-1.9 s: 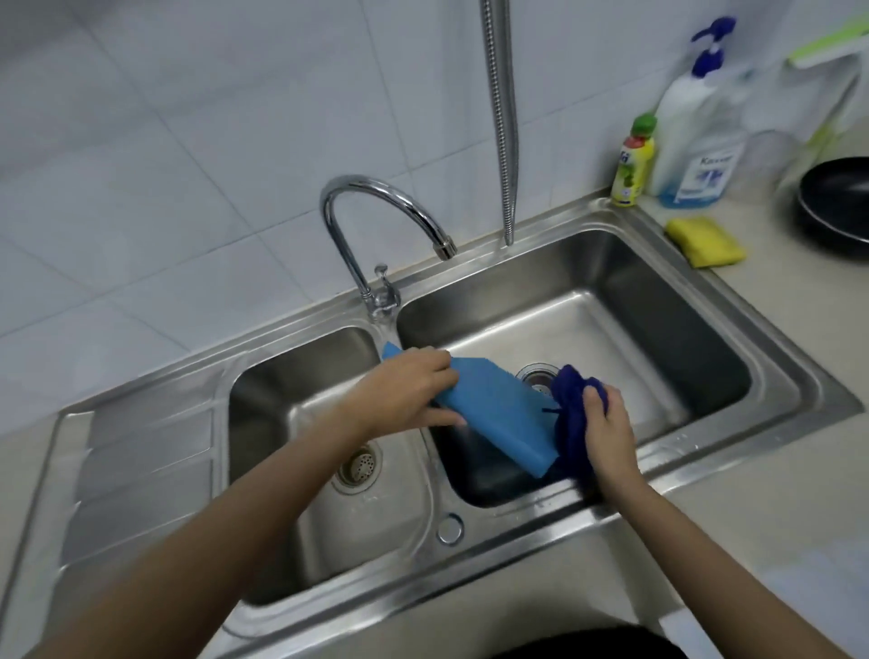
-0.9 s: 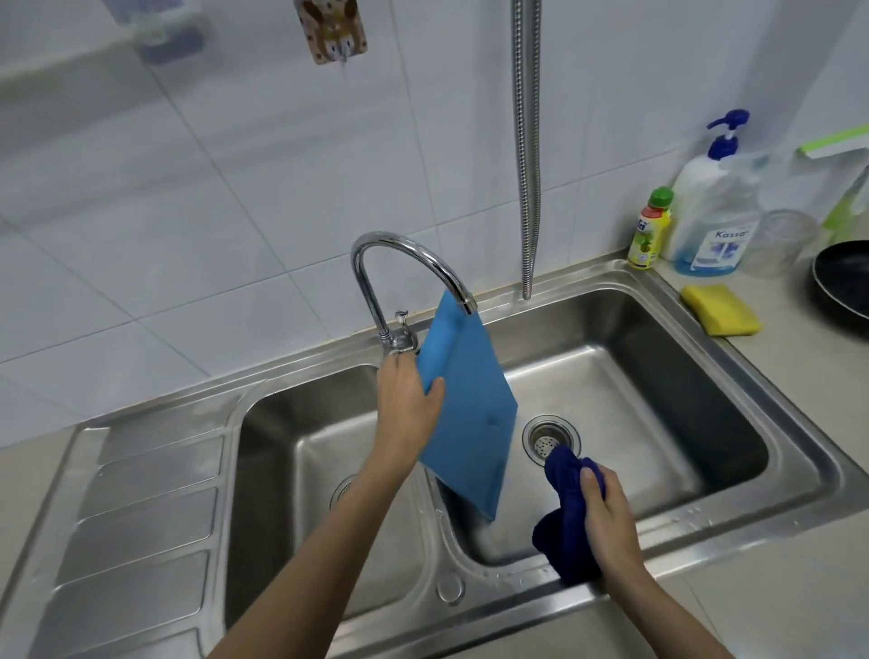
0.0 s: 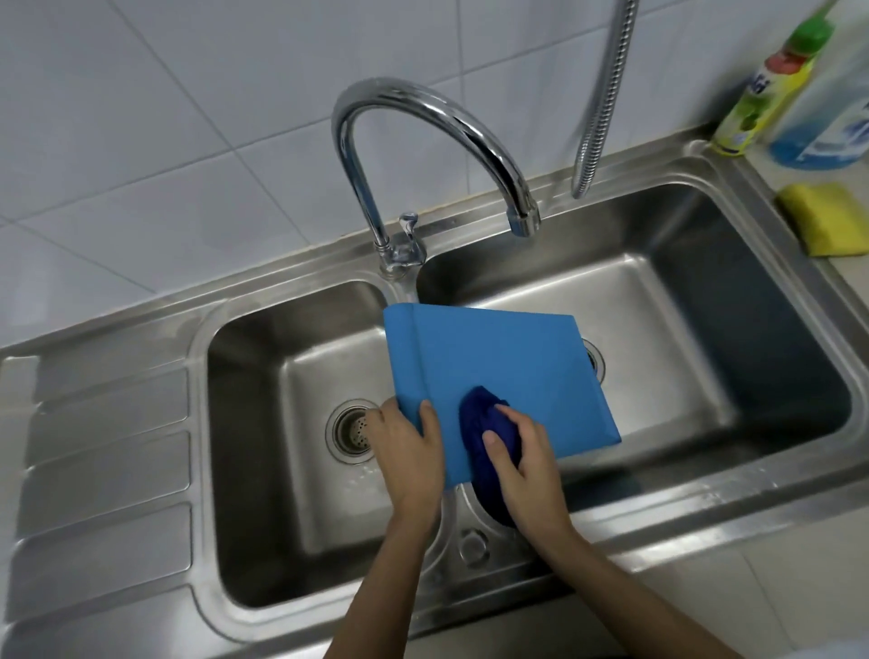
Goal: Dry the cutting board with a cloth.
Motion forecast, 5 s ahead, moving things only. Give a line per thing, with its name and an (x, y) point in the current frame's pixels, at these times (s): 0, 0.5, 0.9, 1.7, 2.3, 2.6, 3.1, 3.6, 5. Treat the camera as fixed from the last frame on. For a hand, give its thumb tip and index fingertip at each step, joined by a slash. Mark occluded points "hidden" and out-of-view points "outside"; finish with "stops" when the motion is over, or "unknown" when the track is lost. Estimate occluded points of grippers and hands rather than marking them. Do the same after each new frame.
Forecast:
dark blue cloth: (486, 438) (482, 438) (478, 422) (551, 375) (571, 358) (568, 351) (489, 343) (546, 321) (474, 337)
left hand: (422, 398)/(406, 403) (432, 400)/(422, 399) (439, 382)/(418, 389) (439, 385)/(419, 396) (441, 392)/(411, 364) (436, 409)/(421, 363) (440, 398)/(421, 360) (437, 407)/(420, 363) (439, 391)/(412, 361)
right hand: (488, 433)/(495, 408) (489, 429)/(488, 410) (485, 419)/(490, 410) (546, 369)/(562, 370) (565, 348)/(579, 346) (560, 339)/(575, 340) (484, 342)/(491, 326) (543, 308)/(547, 313) (475, 335)/(479, 320)

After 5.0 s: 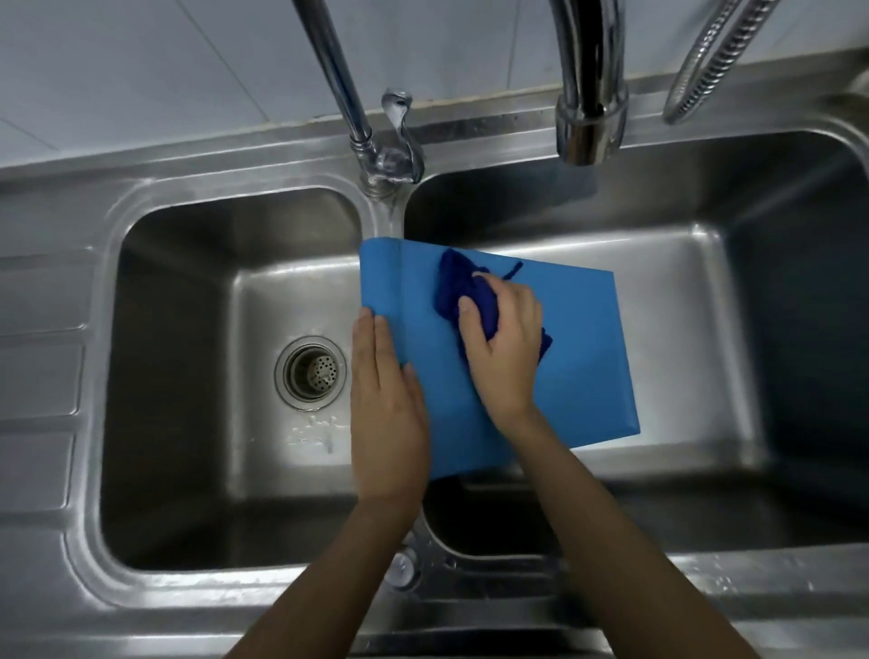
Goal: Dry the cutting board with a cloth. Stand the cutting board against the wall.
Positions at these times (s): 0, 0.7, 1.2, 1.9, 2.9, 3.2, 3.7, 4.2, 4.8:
blue cutting board: (496, 353) (496, 352) (487, 353) (504, 369) (501, 363) (506, 368) (572, 363) (764, 468) hidden
dark blue cloth: (470, 296) (472, 387) (613, 390) (778, 398) outside stops
left hand: (403, 363)/(375, 317) (403, 362)/(376, 319) (400, 362)/(374, 317) (404, 367)/(377, 318) (403, 362)/(375, 315) (422, 396)/(391, 320) (458, 376)/(509, 332) (813, 389)/outside unknown
right hand: (468, 299)/(479, 277) (469, 421)/(494, 356) (609, 393)/(638, 373) (796, 411)/(847, 352) (477, 492)/(521, 401) (509, 503)/(529, 426) (603, 446)/(616, 371) (822, 497)/outside unknown

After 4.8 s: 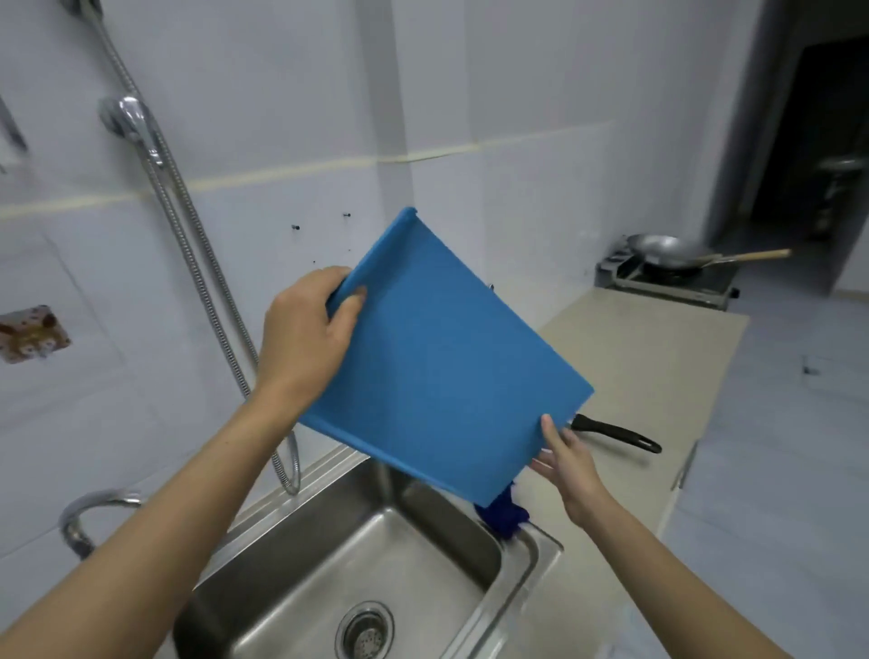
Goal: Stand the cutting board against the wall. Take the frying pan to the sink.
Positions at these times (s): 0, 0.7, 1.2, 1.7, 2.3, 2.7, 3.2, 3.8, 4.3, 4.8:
blue cutting board: (441, 364) (711, 337) (804, 336) (734, 336) (557, 372) (534, 386) (517, 373) (510, 364) (487, 352) (487, 352)
left hand: (355, 287)/(360, 289) (666, 292)/(668, 297) (757, 258)/(755, 261) (712, 259)/(707, 261) (596, 303)/(595, 312) (556, 317)/(556, 326) (531, 311)/(534, 314) (519, 307)/(524, 311) (574, 337)/(574, 345) (643, 388)/(650, 397)
right hand: (542, 419)/(532, 418) outside outside outside (658, 274)/(656, 277) (613, 294)/(610, 297) (566, 278)/(564, 285) (558, 278)/(561, 281) (605, 330)/(597, 331) (644, 372)/(644, 367)

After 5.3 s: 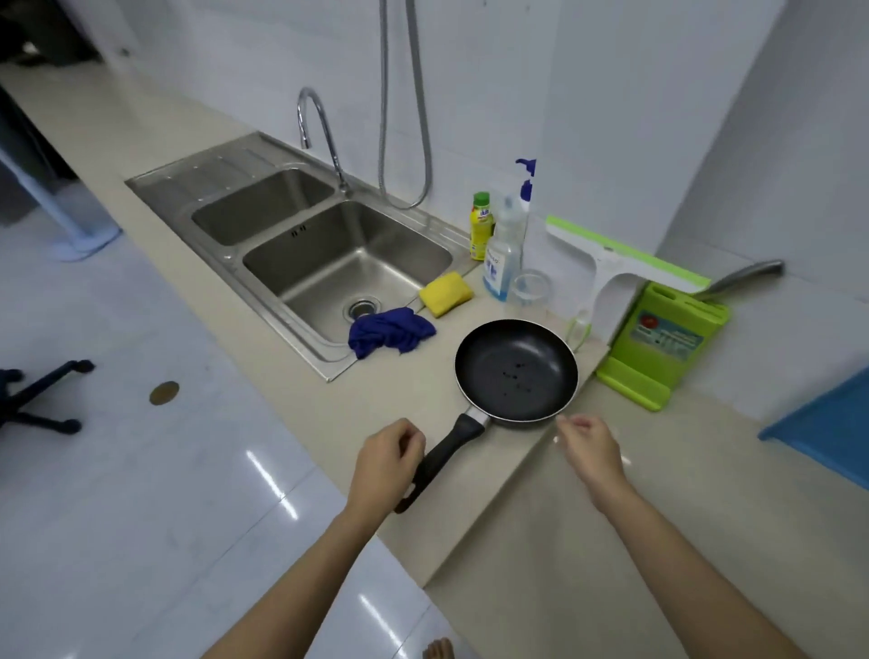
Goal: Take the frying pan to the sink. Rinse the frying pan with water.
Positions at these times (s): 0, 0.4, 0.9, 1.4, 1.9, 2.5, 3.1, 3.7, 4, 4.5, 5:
black frying pan: (516, 371) (519, 374) (508, 370) (338, 301) (291, 245) (297, 208) (322, 210) (320, 214) (319, 214) (341, 241) (357, 250)
yellow sponge: (445, 294) (445, 294) (445, 294) (445, 294) (445, 294) (445, 294) (445, 294) (445, 294) (445, 294) (451, 300) (423, 266)
left hand: (416, 438)/(421, 451) (445, 424)/(452, 442) (435, 417)/(430, 452) (248, 339)/(243, 370) (209, 261)/(199, 281) (232, 215)/(221, 231) (255, 214)/(242, 232) (254, 218)/(238, 229) (249, 216)/(232, 226) (269, 240)/(255, 255) (284, 246)/(265, 253)
right hand: (554, 418)/(562, 425) (555, 408)/(550, 420) (536, 419)/(527, 427) (353, 332)/(347, 341) (296, 257)/(292, 266) (321, 154)/(330, 160) (322, 164)/(332, 172) (319, 161)/(330, 170) (329, 162)/(331, 165) (403, 257)/(419, 258) (395, 256)/(410, 245)

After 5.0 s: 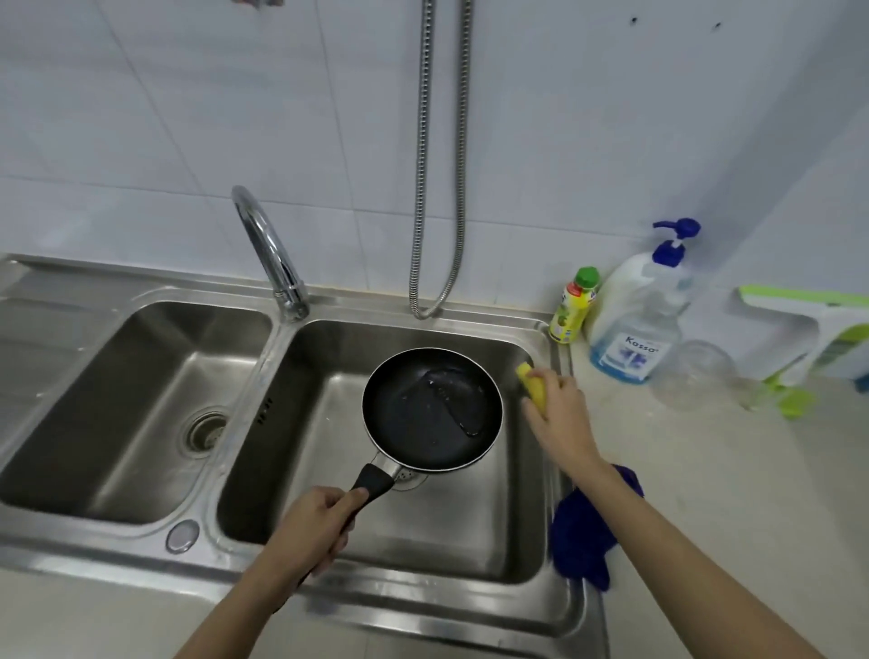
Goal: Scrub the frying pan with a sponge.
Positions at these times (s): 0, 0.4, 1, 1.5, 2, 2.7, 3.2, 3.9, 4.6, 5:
black frying pan: (432, 409) (397, 434) (359, 445) (374, 463) (356, 447) (364, 437) (336, 432) (335, 441) (336, 424) (368, 431)
yellow sponge: (532, 387) (377, 445) (391, 454) (359, 429) (342, 447) (337, 422) (342, 460) (336, 452) (354, 443) (362, 392)
left hand: (365, 489)/(351, 527) (333, 517)/(318, 557) (320, 531)/(326, 560) (312, 549)/(309, 576) (304, 532)/(307, 546) (308, 531)/(307, 552) (278, 517)/(274, 539) (270, 522)/(259, 535) (278, 536)/(273, 541) (266, 544)/(268, 538)
right hand: (524, 401)/(530, 375) (380, 458)/(368, 430) (388, 473)/(374, 441) (361, 447)/(345, 412) (330, 452)/(322, 420) (328, 427)/(323, 395) (333, 463)/(323, 439) (318, 441)/(311, 418) (345, 460)/(339, 431) (365, 408)/(360, 376)

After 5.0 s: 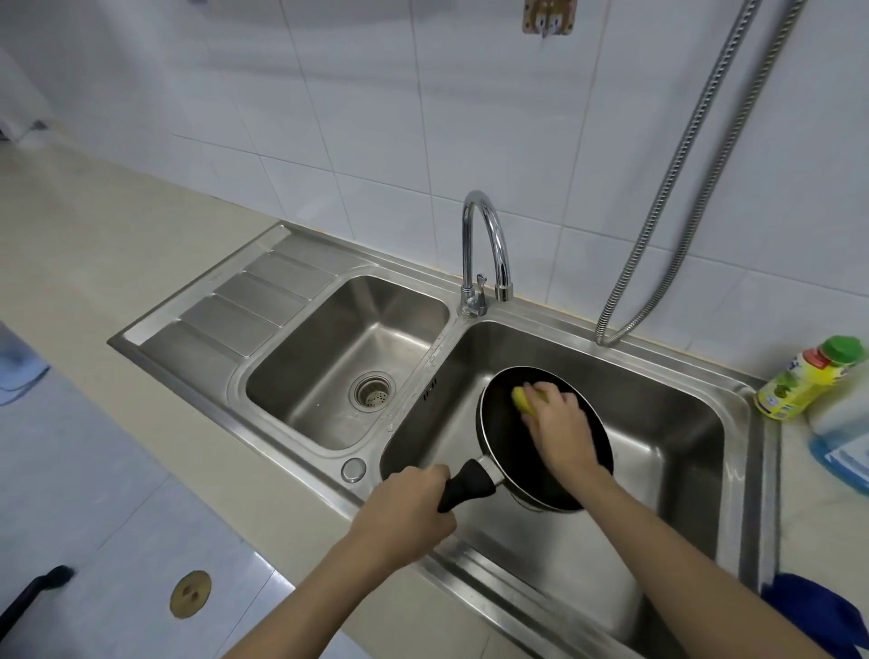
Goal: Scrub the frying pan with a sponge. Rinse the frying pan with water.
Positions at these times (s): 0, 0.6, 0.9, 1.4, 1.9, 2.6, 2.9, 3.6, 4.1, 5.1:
black frying pan: (543, 439) (521, 438) (554, 428) (582, 458) (540, 390) (539, 438) (543, 451) (576, 458) (641, 448) (495, 389)
yellow sponge: (523, 399) (537, 399) (607, 418) (583, 369) (541, 422) (549, 423) (540, 376) (566, 430) (691, 448) hidden
left hand: (435, 505)/(436, 500) (464, 505)/(467, 493) (491, 502)/(493, 526) (498, 512)/(490, 533) (486, 464)/(485, 488) (487, 497)/(484, 522) (479, 505)/(466, 523) (456, 549)/(448, 519) (548, 505)/(528, 499) (444, 466)/(420, 488)
right hand: (526, 416)/(528, 384) (543, 411)/(534, 385) (608, 427)/(609, 398) (583, 372)/(576, 352) (532, 436)/(536, 400) (543, 430)/(538, 404) (544, 389)/(532, 363) (573, 446)/(563, 414) (689, 451)/(689, 425) (527, 302)/(525, 299)

